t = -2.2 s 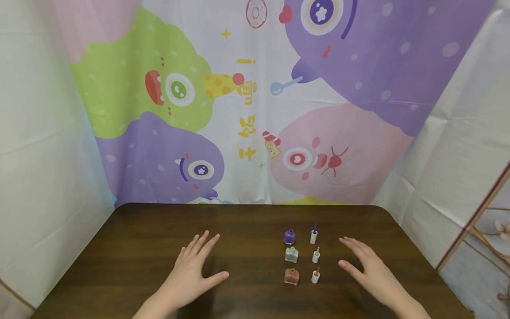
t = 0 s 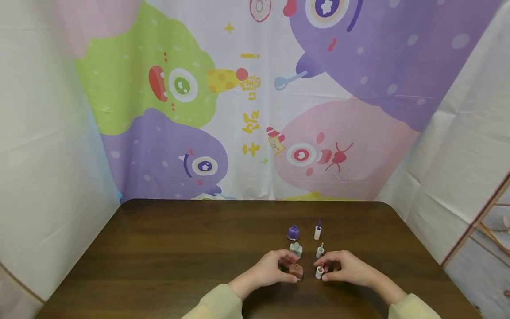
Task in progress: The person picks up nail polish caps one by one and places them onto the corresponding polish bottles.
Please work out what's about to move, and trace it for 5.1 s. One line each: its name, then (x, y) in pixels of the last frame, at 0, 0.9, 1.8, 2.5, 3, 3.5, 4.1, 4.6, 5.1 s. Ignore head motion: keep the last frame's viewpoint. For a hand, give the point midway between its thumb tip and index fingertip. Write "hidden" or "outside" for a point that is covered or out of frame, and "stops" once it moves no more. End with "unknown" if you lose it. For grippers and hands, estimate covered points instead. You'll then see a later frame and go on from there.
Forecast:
pinkish-brown nail polish bottle: (296, 271) (296, 272) (291, 275) (287, 276) (283, 269) (274, 262) (264, 253) (259, 242) (261, 239)
white polish cap with brown brush: (320, 272) (319, 273) (321, 272) (320, 262) (322, 253) (322, 240) (320, 219) (319, 209) (315, 206)
left hand: (294, 264) (292, 264) (287, 268) (285, 269) (281, 263) (272, 256) (263, 247) (257, 236) (259, 232)
right hand: (313, 265) (312, 267) (313, 266) (313, 256) (314, 249) (314, 238) (313, 219) (312, 210) (308, 204)

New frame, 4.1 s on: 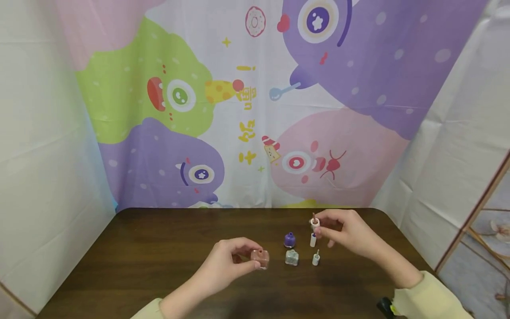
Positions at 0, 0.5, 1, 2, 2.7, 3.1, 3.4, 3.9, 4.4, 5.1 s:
pinkish-brown nail polish bottle: (260, 259) (255, 247) (257, 244) (261, 244) (264, 252) (263, 253) (261, 255) (258, 256) stops
white polish cap with brown brush: (315, 224) (314, 215) (310, 211) (298, 216) (290, 228) (289, 234) (288, 238) (287, 240) (286, 243) (284, 245)
left hand: (259, 252) (253, 241) (255, 238) (260, 239) (263, 244) (262, 246) (260, 247) stops
right hand: (308, 224) (307, 215) (303, 210) (296, 214) (287, 226) (286, 232) (284, 235) (283, 237) (281, 240) (280, 241)

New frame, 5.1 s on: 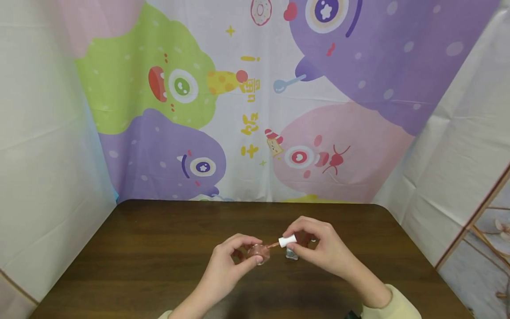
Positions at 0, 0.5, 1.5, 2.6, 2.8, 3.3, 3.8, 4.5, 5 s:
pinkish-brown nail polish bottle: (260, 253) (262, 255) (265, 256) (271, 257) (272, 257) (274, 255) (273, 255) (273, 258) (274, 259)
white polish cap with brown brush: (287, 241) (285, 242) (280, 246) (276, 246) (277, 244) (277, 241) (275, 240) (275, 245) (277, 245)
left hand: (260, 246) (262, 247) (265, 248) (268, 249) stops
right hand: (282, 237) (280, 240) (276, 241) (270, 243) (270, 242) (273, 240) (267, 237) (272, 232) (273, 236)

